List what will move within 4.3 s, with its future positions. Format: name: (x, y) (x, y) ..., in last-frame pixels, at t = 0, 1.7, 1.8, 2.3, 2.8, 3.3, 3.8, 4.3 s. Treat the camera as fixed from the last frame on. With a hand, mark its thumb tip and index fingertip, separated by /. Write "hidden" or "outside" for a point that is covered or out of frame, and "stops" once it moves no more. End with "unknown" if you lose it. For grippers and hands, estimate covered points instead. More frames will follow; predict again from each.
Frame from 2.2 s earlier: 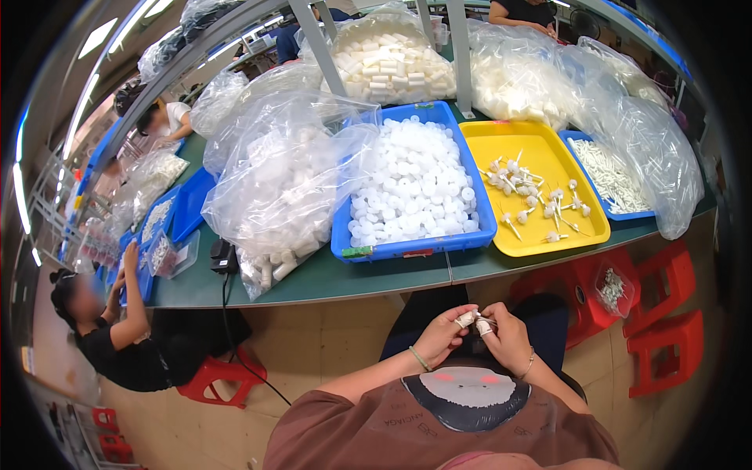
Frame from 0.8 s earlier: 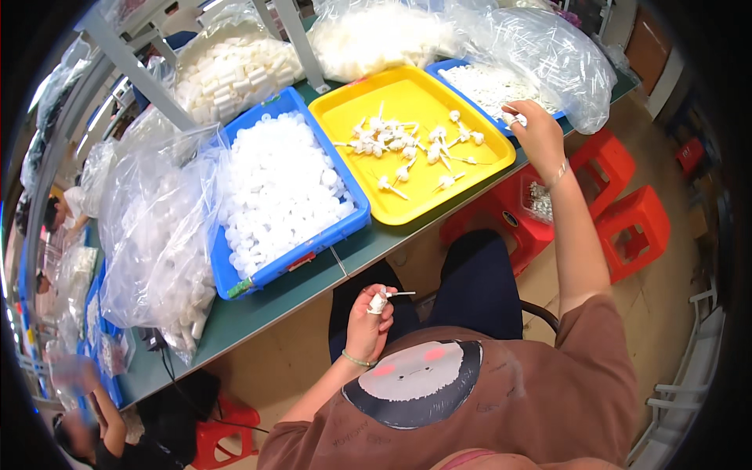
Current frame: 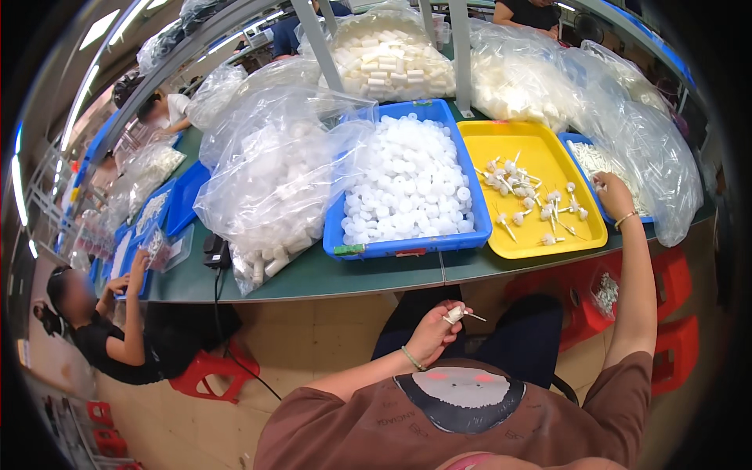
white cap with pin: (468, 311) (461, 308) (462, 310) (466, 310) (463, 308) (466, 314) (553, 204) hidden
right hand: (604, 189)/(597, 180) (485, 325)/(479, 312) (483, 327)/(478, 314) (487, 324)/(479, 310) (482, 323)/(481, 310) (480, 320)/(484, 309) (559, 218)/(560, 203) (498, 316)/(491, 305)

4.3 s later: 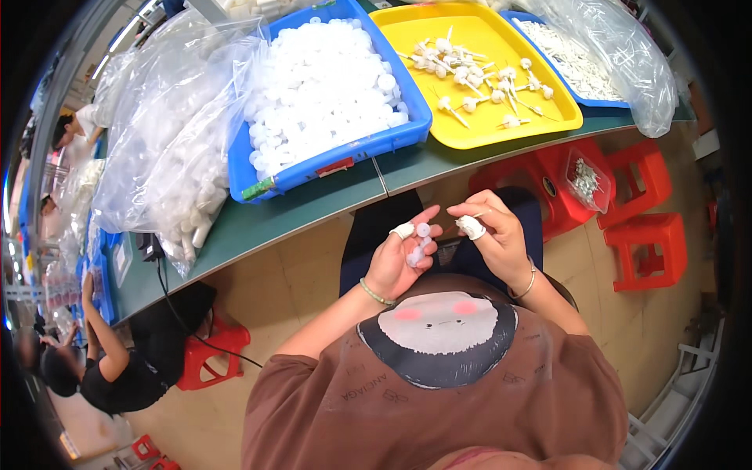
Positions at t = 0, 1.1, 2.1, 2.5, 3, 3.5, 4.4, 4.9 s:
translucent white round cap: (423, 229) (421, 224) (425, 222) (428, 222) (425, 224) (425, 221) (424, 222) (413, 215)
thin pin with white stem: (475, 217) (446, 229) (441, 228) (433, 227) hidden hidden (442, 230) (433, 223)
left hand: (412, 221)/(435, 210) (406, 217)/(431, 216) (419, 224)/(425, 216) (421, 225)/(424, 215) (421, 225)/(425, 217) (421, 225)/(427, 219) (419, 223)/(425, 218) (411, 216)/(417, 213)
right hand: (465, 223)/(454, 211) (453, 234)/(445, 222) (443, 234)/(437, 221) (445, 232)/(438, 222) (439, 231)/(438, 226) (433, 235)/(437, 226) (574, 86)/(569, 80) (511, 182)/(507, 176)

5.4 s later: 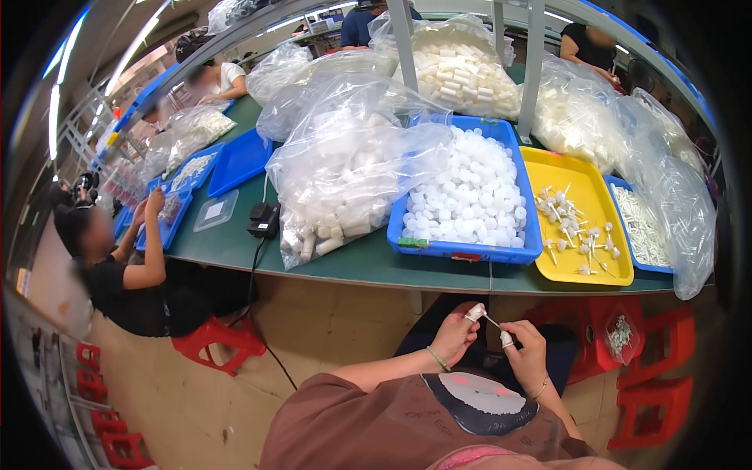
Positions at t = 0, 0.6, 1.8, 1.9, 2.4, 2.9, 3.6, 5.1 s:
left hand: (477, 311)/(480, 308) (479, 314)/(483, 310) (473, 320)/(478, 318) (474, 321)/(479, 318) (478, 323)/(489, 328) (473, 335)/(480, 331) (473, 332)/(478, 329) unknown
right hand: (506, 339)/(506, 327) (502, 343)/(503, 330) (493, 344)/(490, 334) (493, 344)/(489, 335) (597, 263)/(602, 250) (624, 346)/(626, 338) (618, 335)/(622, 329) (623, 325)/(624, 324)

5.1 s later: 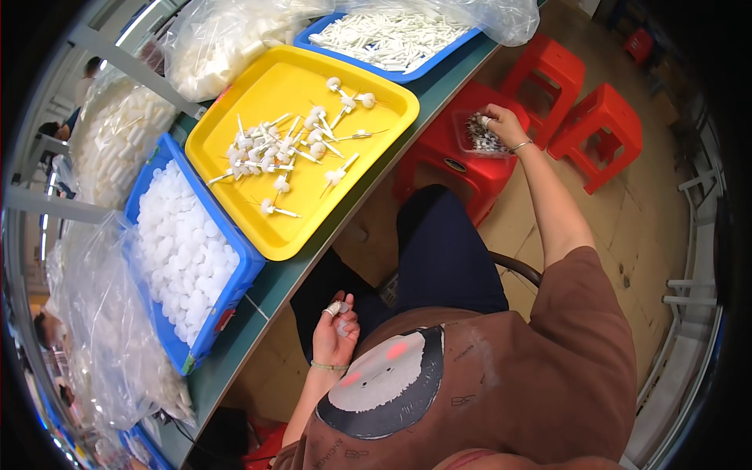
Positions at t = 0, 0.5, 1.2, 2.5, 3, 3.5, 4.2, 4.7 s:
bunch of thin pins with white stems: hidden (501, 101) (472, 128) (300, 213) stops
thin pin with white stem: hidden hidden hidden (333, 280) (351, 302) (349, 301) (346, 300) (345, 295)
right hand: (482, 119)/(481, 116) (499, 91)/(495, 88) (476, 130)/(473, 129) (319, 199)/(293, 199) (368, 300)/(348, 300) (357, 295)/(348, 290) (358, 301)/(355, 294) (361, 296)/(357, 289)

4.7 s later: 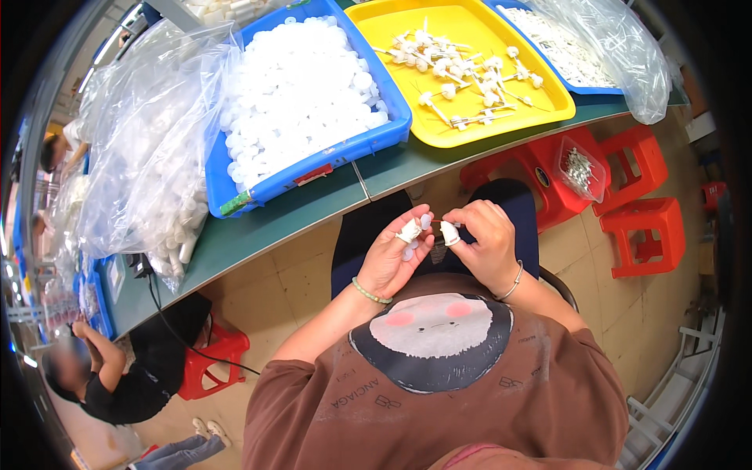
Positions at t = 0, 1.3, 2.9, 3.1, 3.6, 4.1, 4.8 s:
handful of translucent white caps: (409, 250) (405, 252) hidden hidden hidden (412, 251) (415, 231)
thin pin with white stem: (437, 221) (433, 229) (433, 217) (433, 219) (431, 222) (503, 106) hidden
translucent white round cap: (425, 221) (417, 223) (412, 215) (413, 215) (423, 220) hidden hidden
left hand: (413, 223)/(423, 208) (409, 223)/(421, 215) (402, 217)/(410, 207) (403, 218)/(410, 208) (417, 224)/(421, 211) (417, 233)/(422, 223) (411, 220)/(426, 203)
right hand: (449, 230)/(454, 220) (503, 173)/(503, 146) (462, 225)/(456, 212) (459, 231)/(453, 216) (448, 235)/(441, 224) (497, 108)/(488, 96) (496, 94)/(483, 86)

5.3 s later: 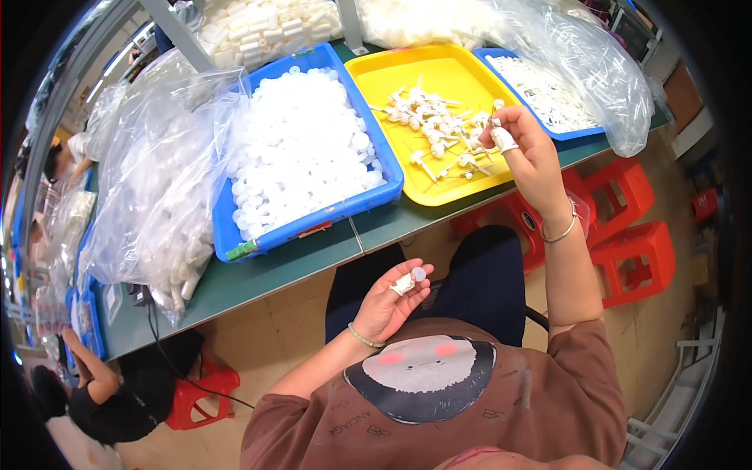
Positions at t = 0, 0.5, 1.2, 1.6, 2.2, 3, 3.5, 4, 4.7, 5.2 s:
translucent white round cap: (418, 274) (409, 267) (400, 259) (404, 259) (409, 259) (413, 269) (414, 268) (412, 266) (404, 262) (414, 265)
thin pin with white stem: (492, 121) (430, 265) (423, 268) (428, 257) (421, 261) (429, 270) (434, 275) (435, 269) (425, 264) (425, 267)
left hand: (407, 276)/(419, 260) (395, 272)/(405, 253) (383, 262)/(402, 258) (389, 268)/(396, 252) (400, 268)/(403, 250) (408, 274)/(415, 263) (406, 273)/(413, 265) (403, 272)/(412, 260) (398, 271)/(400, 255) (407, 272)/(410, 259)
right hand: (499, 137)/(492, 127) (443, 274)/(442, 261) (437, 277)/(437, 266) (440, 267)/(441, 256) (433, 271)/(435, 261) (424, 282)/(429, 274) (541, 107)/(534, 100) (561, 96)/(557, 84) (450, 272)/(443, 260) (441, 283)/(437, 257)

